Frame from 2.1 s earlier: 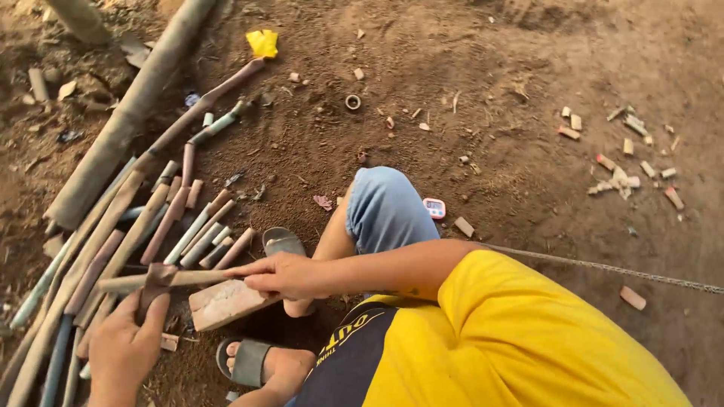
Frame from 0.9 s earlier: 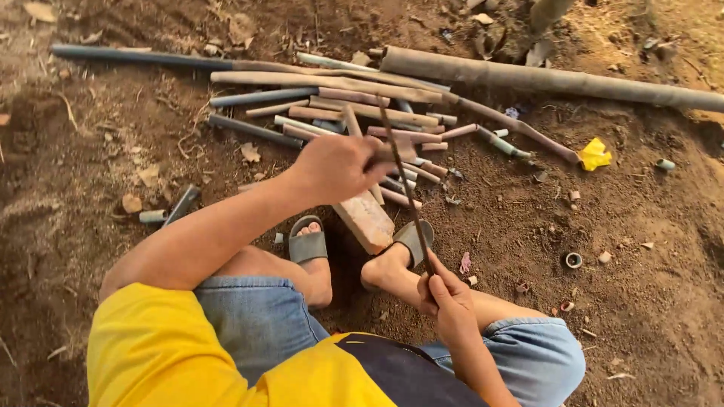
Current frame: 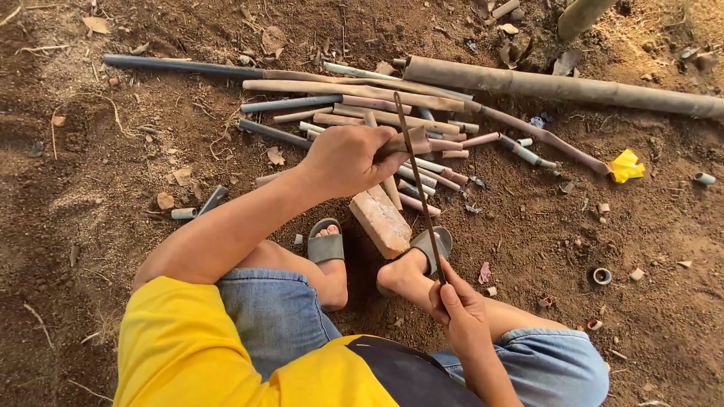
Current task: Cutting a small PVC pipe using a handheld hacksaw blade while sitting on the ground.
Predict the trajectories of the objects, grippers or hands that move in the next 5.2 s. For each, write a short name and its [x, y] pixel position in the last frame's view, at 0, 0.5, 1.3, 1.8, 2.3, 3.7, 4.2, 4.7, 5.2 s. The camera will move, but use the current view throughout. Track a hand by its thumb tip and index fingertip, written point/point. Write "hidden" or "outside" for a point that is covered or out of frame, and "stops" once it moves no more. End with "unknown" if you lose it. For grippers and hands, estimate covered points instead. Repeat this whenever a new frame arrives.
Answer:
hacksaw blade with black grip: [420, 188] [420, 191] [428, 204] [422, 207] [406, 212] stops
short brownish-pink PVC pipe with jagged end: [387, 147] [386, 152] [353, 162] [380, 166] [384, 166] [390, 183] [379, 183] stops
left hand: [401, 155]/[383, 153] [400, 159]/[399, 146] [408, 177]/[402, 155] [410, 171]/[397, 172] [398, 177]/[392, 173] [400, 196]/[390, 189] [397, 194]/[385, 193] [393, 182]/[384, 182] [397, 189]/[383, 184]
right hand: [443, 288]/[439, 260] [442, 291]/[438, 262] [438, 293]/[425, 271] [432, 295]/[421, 272] [423, 298]/[412, 273] [423, 288]/[413, 263] stops

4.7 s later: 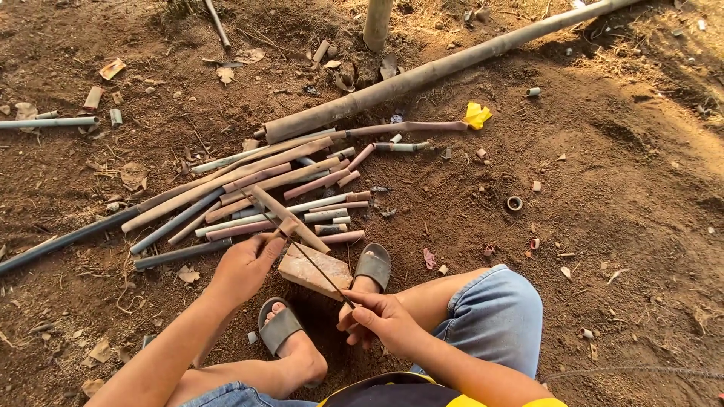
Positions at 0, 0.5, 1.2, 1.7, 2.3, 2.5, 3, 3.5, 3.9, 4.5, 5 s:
hacksaw blade with black grip: [312, 262] [311, 259] [307, 255] [318, 258] [318, 258] [314, 258] [319, 258] [317, 266] [323, 279] [339, 279] [325, 255]
short brownish-pink PVC pipe with jagged end: [269, 244] [270, 245] [273, 247] [269, 248] [289, 249] [266, 241] [294, 259] [285, 257] [302, 264] [297, 263] [316, 265]
left hand: [280, 242]/[279, 245] [284, 246]/[278, 247] [288, 249]/[280, 248] [293, 242]/[285, 243] [302, 257]/[295, 259] [283, 240]/[276, 241] [310, 262]/[296, 269] [297, 257]/[287, 268] [311, 276]/[299, 268] [310, 267]/[292, 276] [330, 266]/[315, 270]
right hand: [357, 312]/[342, 295] [358, 310]/[343, 295] [357, 309]/[341, 295] [361, 306]/[341, 290] [359, 304]/[342, 289] [357, 307]/[339, 291] [359, 303]/[341, 289] [353, 303]/[340, 284] [354, 321]/[345, 292] [387, 321]/[373, 291] [395, 325]/[373, 288]

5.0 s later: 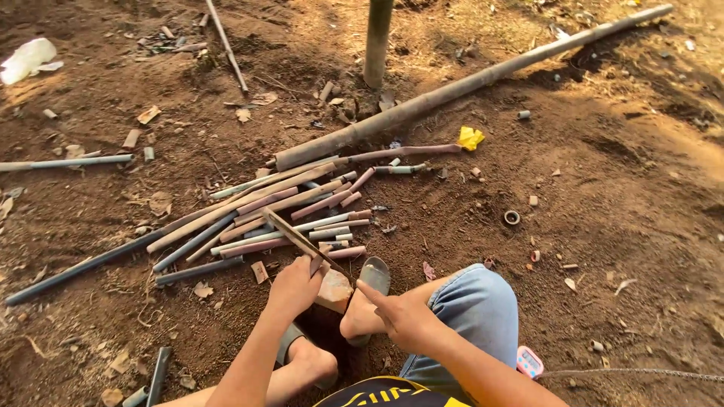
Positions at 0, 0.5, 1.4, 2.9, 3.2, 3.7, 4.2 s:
short brownish-pink PVC pipe with jagged end: [313, 267] [312, 267] [297, 259] [329, 265] [315, 258] [331, 270] [333, 269]
left hand: [325, 267]/[313, 273] [321, 272]/[307, 274] [311, 256]/[298, 266] [340, 265]/[323, 277] [327, 256]/[314, 267] [343, 270]/[331, 283] [344, 271]/[329, 279]

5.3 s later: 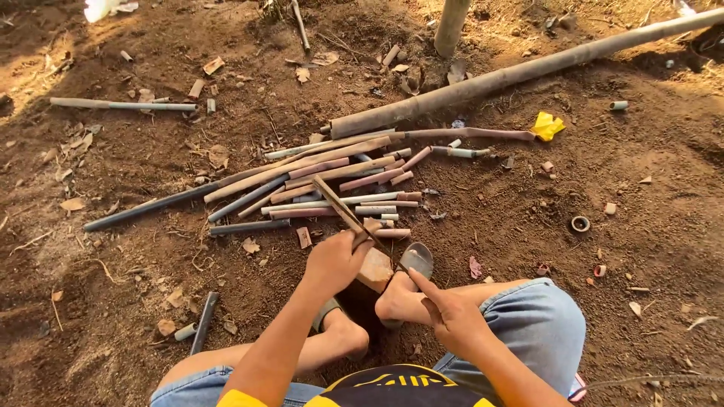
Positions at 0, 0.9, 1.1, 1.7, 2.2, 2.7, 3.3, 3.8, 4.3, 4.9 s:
hacksaw blade with black grip: [366, 231] [366, 233] [364, 229] [363, 234] [363, 231] [363, 232] [364, 242] [367, 243] [363, 239] [358, 243]
short brownish-pink PVC pipe with jagged end: [358, 241] [366, 249] [364, 246] [361, 249] [365, 250] [374, 261] [338, 273] [386, 281] [375, 270] [350, 275]
left hand: [369, 243]/[356, 248] [376, 250]/[360, 264] [375, 246]/[357, 254] [372, 252]/[356, 252] [377, 254]/[359, 254] [384, 266]/[372, 267] [351, 234]/[368, 228] [401, 281]/[401, 287] [390, 271]/[399, 262] [372, 258]/[384, 248]

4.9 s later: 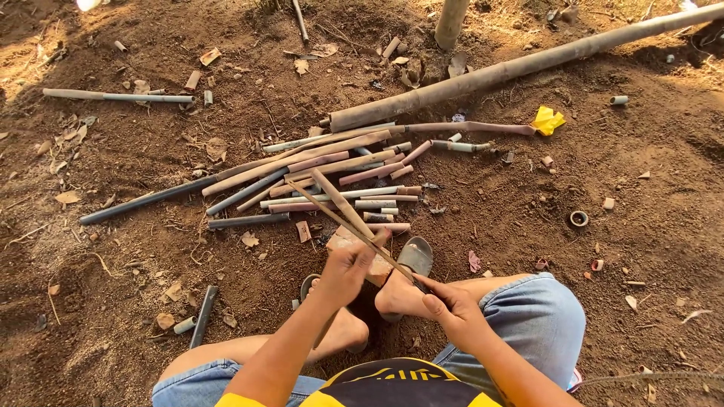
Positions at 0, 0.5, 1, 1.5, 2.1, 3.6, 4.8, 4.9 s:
hacksaw blade with black grip: [360, 236] [359, 236] [360, 240] [356, 236] [362, 241] [350, 242] [325, 244] [324, 238]
short brownish-pink PVC pipe with jagged end: [353, 269] [350, 266] [390, 283] [344, 246] [382, 274] [337, 253] [332, 269] [326, 259]
left hand: [375, 251]/[386, 242] [367, 247]/[374, 245] [404, 285]/[395, 292] [361, 244]/[367, 232] [395, 278]/[388, 281] [355, 251]/[353, 259] [345, 277]/[332, 284] [338, 260]/[328, 270]
right hand: [426, 300]/[416, 278] [426, 300]/[414, 279] [423, 299]/[414, 278] [424, 300]/[413, 280] [420, 299]/[409, 276] [417, 301]/[408, 280] [413, 311]/[398, 290] [414, 308]/[399, 287]

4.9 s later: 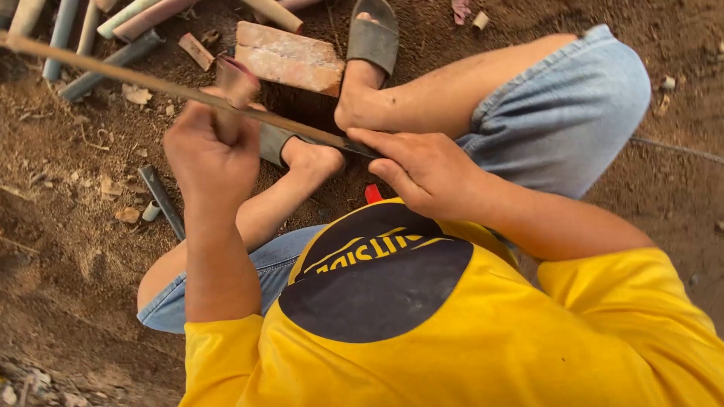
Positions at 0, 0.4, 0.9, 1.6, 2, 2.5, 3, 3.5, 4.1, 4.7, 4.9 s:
hacksaw blade with black grip: [192, 95] [262, 71] [274, 74] [268, 101] [192, 88] [264, 72] outside outside outside outside outside
short brownish-pink PVC pipe with jagged end: [230, 119] [264, 102] [293, 106] [269, 119] [268, 137] [242, 123] [130, 42] [126, 20] [197, 19] outside outside
left hand: [250, 113]/[241, 135] [279, 105]/[256, 116] [315, 108]/[291, 123] [302, 130]/[302, 118] [262, 87]/[301, 119] [260, 75]/[258, 78] [192, 19]/[162, 61] outside [236, 13]/outside outside/[162, 6] outside/[161, 3]
right hand: [380, 164]/[354, 132] [402, 161]/[379, 123] [404, 156]/[383, 120] [420, 166]/[389, 128] [408, 123]/[360, 87] [423, 99]/[347, 74] [441, 94]/[397, 44] [453, 75]/[417, 26] [457, 78]/outside [429, 79]/[390, 36] [429, 76]/[385, 36]

